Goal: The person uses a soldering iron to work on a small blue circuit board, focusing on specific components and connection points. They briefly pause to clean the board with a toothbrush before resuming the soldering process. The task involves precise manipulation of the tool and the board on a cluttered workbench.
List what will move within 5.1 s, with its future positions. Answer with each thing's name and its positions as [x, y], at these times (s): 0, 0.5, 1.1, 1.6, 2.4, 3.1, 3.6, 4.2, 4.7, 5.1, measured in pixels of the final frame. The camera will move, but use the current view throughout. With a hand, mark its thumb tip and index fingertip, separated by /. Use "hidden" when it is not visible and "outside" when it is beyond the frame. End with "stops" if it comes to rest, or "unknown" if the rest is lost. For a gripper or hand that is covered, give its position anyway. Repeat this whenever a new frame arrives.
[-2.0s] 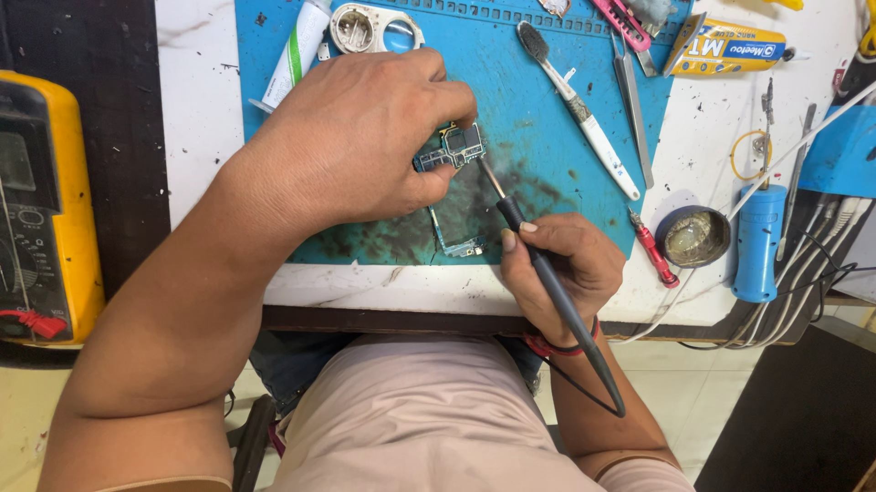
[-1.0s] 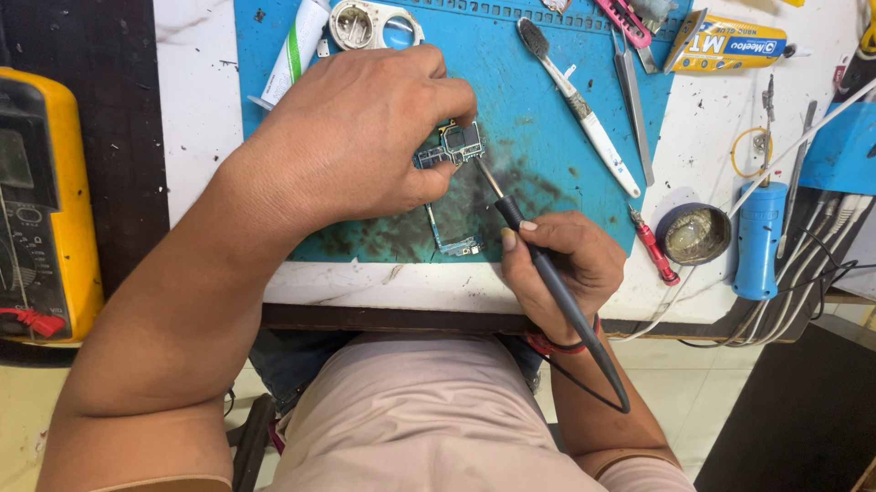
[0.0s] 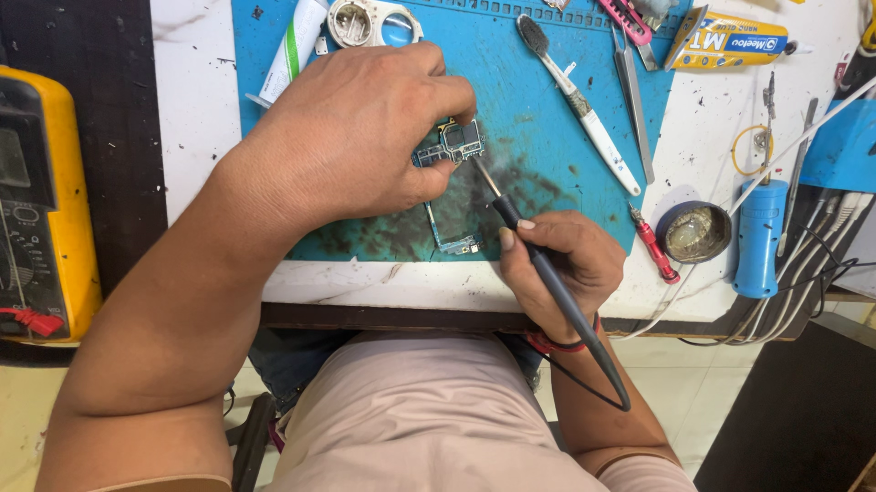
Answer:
grey soldering iron: [542, 267] [546, 267] [546, 270] [566, 272] [565, 266] [549, 267] stops
right hand: [509, 232]/[527, 228] [509, 231]/[530, 227] [508, 233]/[529, 229] [536, 226]/[553, 226] [530, 223]/[549, 216] [507, 225]/[526, 217] [504, 225]/[524, 217] [505, 224]/[525, 218] [507, 223]/[527, 217] [510, 220]/[532, 213]

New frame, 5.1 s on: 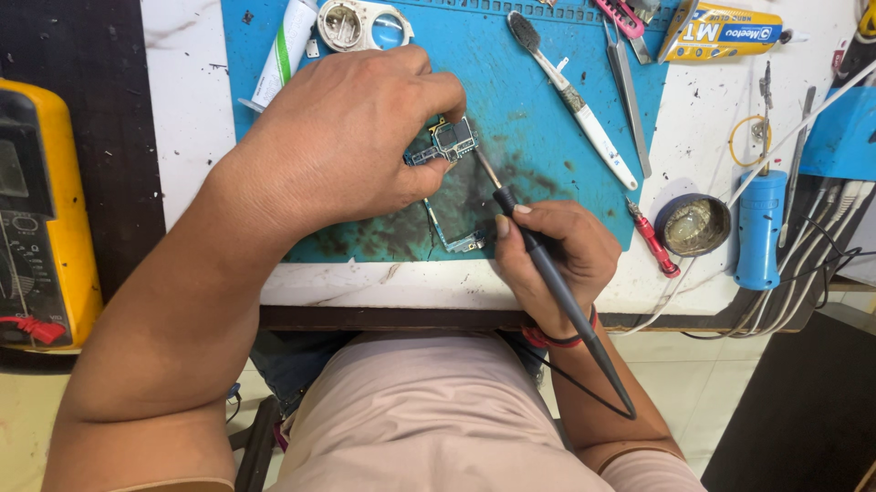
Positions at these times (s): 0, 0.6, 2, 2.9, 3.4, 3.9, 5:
right hand: [503, 219]/[524, 211] [502, 222]/[520, 215] [492, 230]/[510, 223] [506, 222]/[526, 216] [503, 221]/[521, 216] [503, 220]/[521, 215] [508, 222]/[529, 217]

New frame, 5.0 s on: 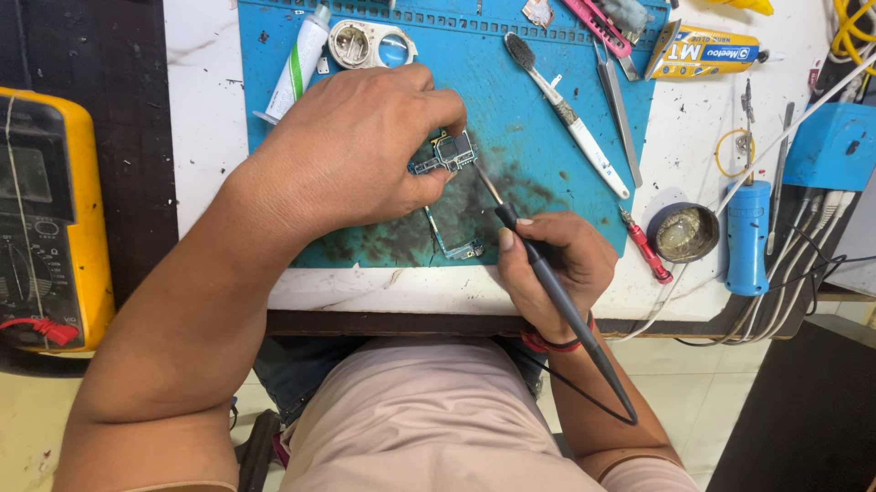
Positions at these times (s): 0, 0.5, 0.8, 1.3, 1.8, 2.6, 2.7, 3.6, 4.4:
right hand: [507, 231]/[528, 227] [498, 230]/[516, 225] [496, 232]/[514, 226] [494, 234]/[510, 228] [492, 237]/[509, 230] [492, 236]/[510, 229] [493, 236]/[511, 229] [504, 229]/[521, 224] [499, 229]/[518, 223]

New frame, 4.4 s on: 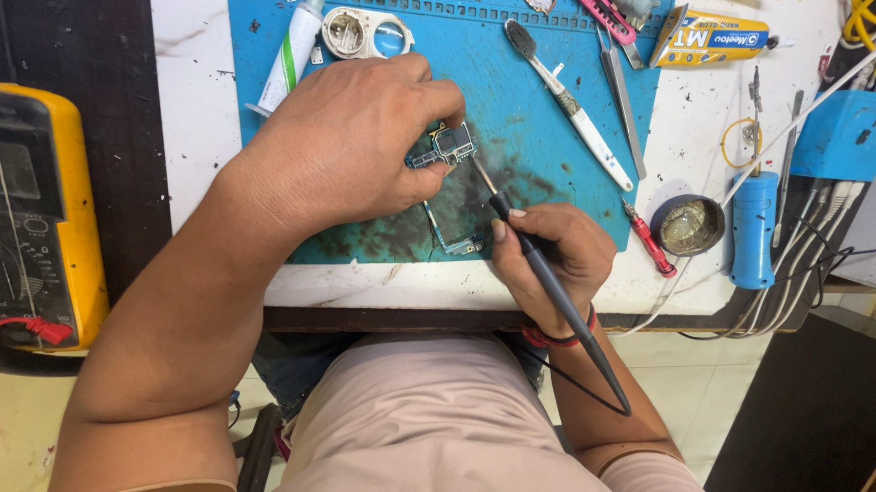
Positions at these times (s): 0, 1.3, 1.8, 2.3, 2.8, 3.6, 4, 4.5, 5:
grey soldering iron: [539, 268] [536, 268] [579, 257] [550, 304] [651, 147] [622, 145] [616, 160] [670, 138] [662, 143]
small blue circuit board: [442, 152] [441, 151] [443, 153] [439, 160] [435, 151] [438, 130] [433, 124] [477, 157] [484, 164]
white toothbrush: [568, 104] [568, 104] [568, 104] [568, 104] [600, 69] [637, 61] stops
left hand: [433, 170]/[438, 120] [434, 169]/[439, 118] [435, 171]/[442, 119] [432, 175]/[458, 127] [427, 174]/[447, 122] [427, 134]/[434, 77] [440, 138]/[423, 65] [495, 188]/[473, 125] [476, 198]/[457, 129]
right hand: [499, 222]/[518, 216] [499, 224]/[516, 217] [540, 203]/[559, 195] [529, 247]/[529, 239] [644, 90]/[637, 85] [563, 114]/[579, 101] [556, 119]/[574, 109] [653, 72]/[645, 55] [658, 75]/[629, 54]

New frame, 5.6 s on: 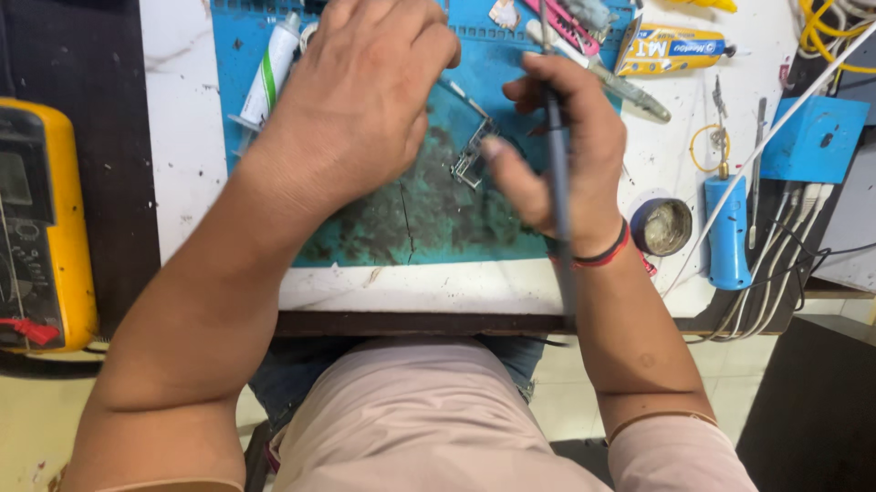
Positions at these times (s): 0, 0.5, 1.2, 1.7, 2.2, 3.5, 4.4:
grey soldering iron: [557, 148] [512, 148] [573, 171] [605, 186] [575, 205] [568, 208] [568, 208]
small blue circuit board: [472, 153] [473, 111] [459, 100] [457, 106] [455, 118] stops
left hand: [413, 98]/[437, 64] [413, 64]/[407, 46] [429, 150]/[408, 103] [448, 111]/[455, 79] [428, 119]/[425, 107] [408, 125]/[427, 115] [410, 124]/[427, 114]
right hand: [490, 141]/[536, 65] [450, 150]/[515, 64] [516, 134]/[528, 123] [526, 160]/[536, 154] [490, 175]/[506, 169] [479, 170]/[497, 167] [477, 169]/[496, 165]

